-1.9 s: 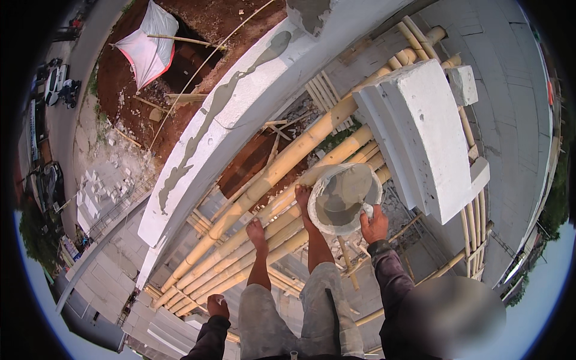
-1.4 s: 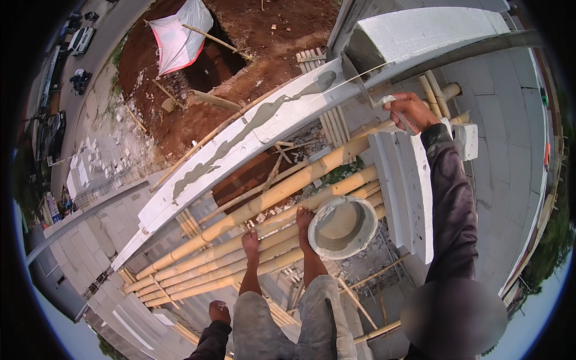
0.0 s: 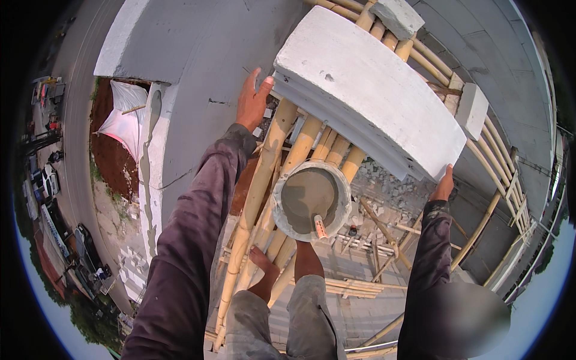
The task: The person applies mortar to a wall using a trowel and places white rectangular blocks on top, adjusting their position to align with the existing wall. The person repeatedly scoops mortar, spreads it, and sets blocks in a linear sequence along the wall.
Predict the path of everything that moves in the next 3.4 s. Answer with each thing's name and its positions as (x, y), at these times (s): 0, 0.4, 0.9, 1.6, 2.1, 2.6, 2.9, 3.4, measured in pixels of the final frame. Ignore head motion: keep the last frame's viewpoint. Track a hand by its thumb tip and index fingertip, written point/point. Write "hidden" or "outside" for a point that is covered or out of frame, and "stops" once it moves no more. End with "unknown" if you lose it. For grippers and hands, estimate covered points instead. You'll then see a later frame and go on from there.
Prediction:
white rectangular block: (369, 93) (386, 115) (402, 88) (392, 88) (288, 187) hidden hidden (100, 248)
left hand: (269, 79)/(258, 71) (281, 53)/(268, 66) (318, 26)/outside (309, 56)/(357, 26) (251, 180)/(257, 140) outside unknown
right hand: (448, 163)/(443, 165) (462, 170)/(457, 173) (472, 128)/(483, 122) (442, 144)/(461, 105) (434, 167)/(442, 123) (216, 347)/(79, 305) unknown

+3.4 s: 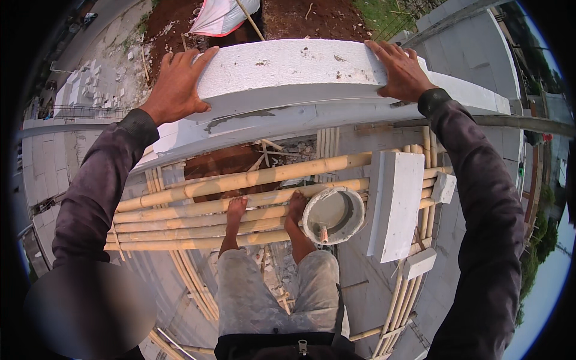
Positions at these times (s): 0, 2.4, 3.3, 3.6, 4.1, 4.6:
white rectangular block: (292, 72) (300, 95) (308, 99) (309, 101) (314, 102) (314, 102)
left hand: (199, 104)/(215, 47) (209, 155)/(196, 126) (204, 115)/(221, 110) (210, 109)/(226, 104) (230, 138)/(214, 107) (178, 210)/(172, 200)
right hand: (385, 86)/(369, 41) (433, 109)/(443, 101) (244, 265)/(246, 264) (245, 266)/(247, 265) (256, 266)/(257, 266) (250, 230)/(255, 229)

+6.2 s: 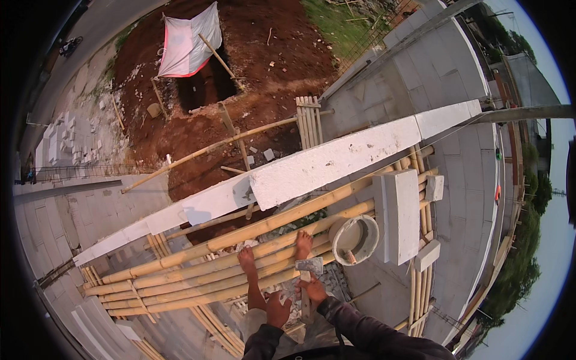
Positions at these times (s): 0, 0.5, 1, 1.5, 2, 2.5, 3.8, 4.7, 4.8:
white rectangular block: (337, 158) (337, 158) (331, 157) (332, 160) (342, 158) (369, 141) (361, 144) (333, 151) (333, 151)
hatchet with wooden handle: (306, 281) (303, 270) (274, 234) (261, 225) (344, 249) (447, 114) (435, 133) (375, 257) (360, 270)
left hand: (291, 300)/(284, 293) (259, 263)/(246, 248) (265, 208)/(248, 168) (262, 208)/(249, 169) (311, 257)/(313, 239) (355, 170)/(348, 128) (342, 172)/(351, 130) (338, 276)/(347, 253) (311, 292)/(311, 270)
right hand: (297, 281)/(298, 276) (298, 274)/(298, 272) (270, 218)/(267, 219) (260, 207)/(256, 208) (335, 248)/(332, 248) (442, 119)/(442, 111) (429, 149)/(436, 138) (351, 275)/(353, 273) (342, 289)/(343, 287)

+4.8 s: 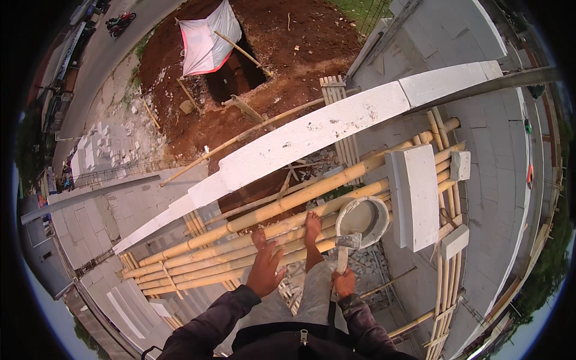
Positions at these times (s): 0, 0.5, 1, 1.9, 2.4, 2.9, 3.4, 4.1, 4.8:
white rectangular block: (313, 130) (284, 147) (303, 137) (307, 136) (315, 137) stops
hatchet with wooden handle: (344, 256) (250, 226) (236, 204) (340, 143) (311, 280) (265, 294) (333, 296) hidden hidden
left hand: (285, 271)/(283, 250) (245, 185)/(233, 167) (244, 179)/(239, 157) (244, 180)/(237, 157) (228, 157)/(223, 134) (223, 143)/(218, 121) (213, 234)/(203, 215) (232, 266)/(224, 263) (233, 270)/(238, 267)
right hand: (334, 273)/(336, 271) (254, 233)/(258, 222) (239, 209)/(242, 199) (328, 159)/(336, 159) (300, 277)/(305, 272) (253, 293)/(254, 293) (323, 292)/(331, 294) (345, 213)/(350, 213) (288, 187)/(293, 181)

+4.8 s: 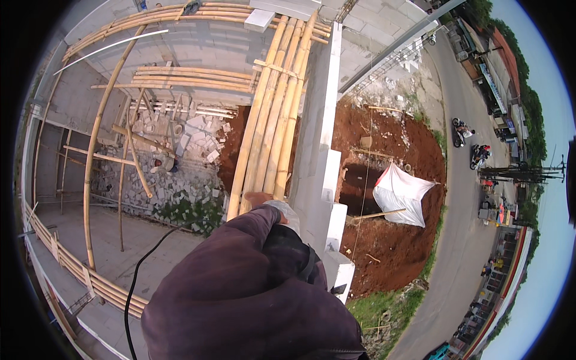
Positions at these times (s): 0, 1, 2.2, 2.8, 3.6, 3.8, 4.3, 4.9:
mortar bucket: (246, 286) (246, 286) (246, 286) (246, 286) (235, 279) (235, 273) (241, 233) (242, 231)
white rectangular block: (339, 274) (339, 274) (324, 282) (338, 260) stops
hatchet with wooden handle: hidden (280, 284) (317, 343) (240, 326) stops
left hand: (290, 221)/(280, 210) (311, 175)/(314, 167) (331, 269)/(344, 280) (269, 221)/(277, 227) (283, 196)/(290, 199) (293, 179)/(299, 182) (296, 189)/(302, 193) (272, 170)/(277, 173)
right hand: (315, 281)/(315, 283) (275, 280)/(274, 284) (312, 329)/(309, 333) (234, 315)/(228, 316) (236, 255)/(234, 261) (236, 249)/(233, 255) (249, 206)/(246, 213) (249, 202)/(242, 207)

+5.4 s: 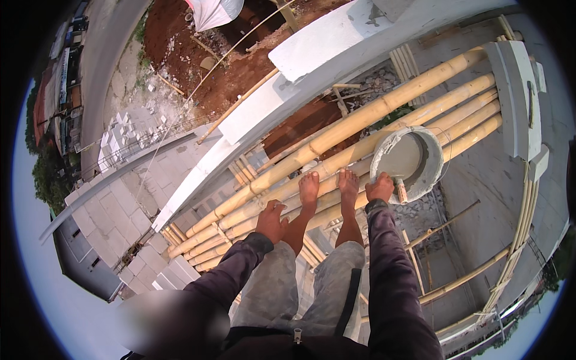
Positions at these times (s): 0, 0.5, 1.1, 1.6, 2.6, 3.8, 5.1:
metal trowel with orange handle: (400, 186) (400, 186) (400, 186) (400, 186) (400, 186) (323, 224) (268, 105)
mortar bucket: (407, 164) (396, 172) (389, 176) (324, 208) (302, 222) (290, 230) (290, 230)
left hand: (287, 220)/(285, 208) (263, 271)/(257, 261) (212, 275)/(211, 270) (211, 286)/(212, 281) (206, 284)/(204, 276) (195, 280)/(193, 274) (178, 264)/(177, 256)
right hand: (367, 180)/(380, 179) (359, 194)/(372, 192) (355, 193)/(367, 192) (296, 218)/(307, 214) (275, 230)/(283, 225) (299, 244)/(306, 243) (228, 150)/(238, 143)

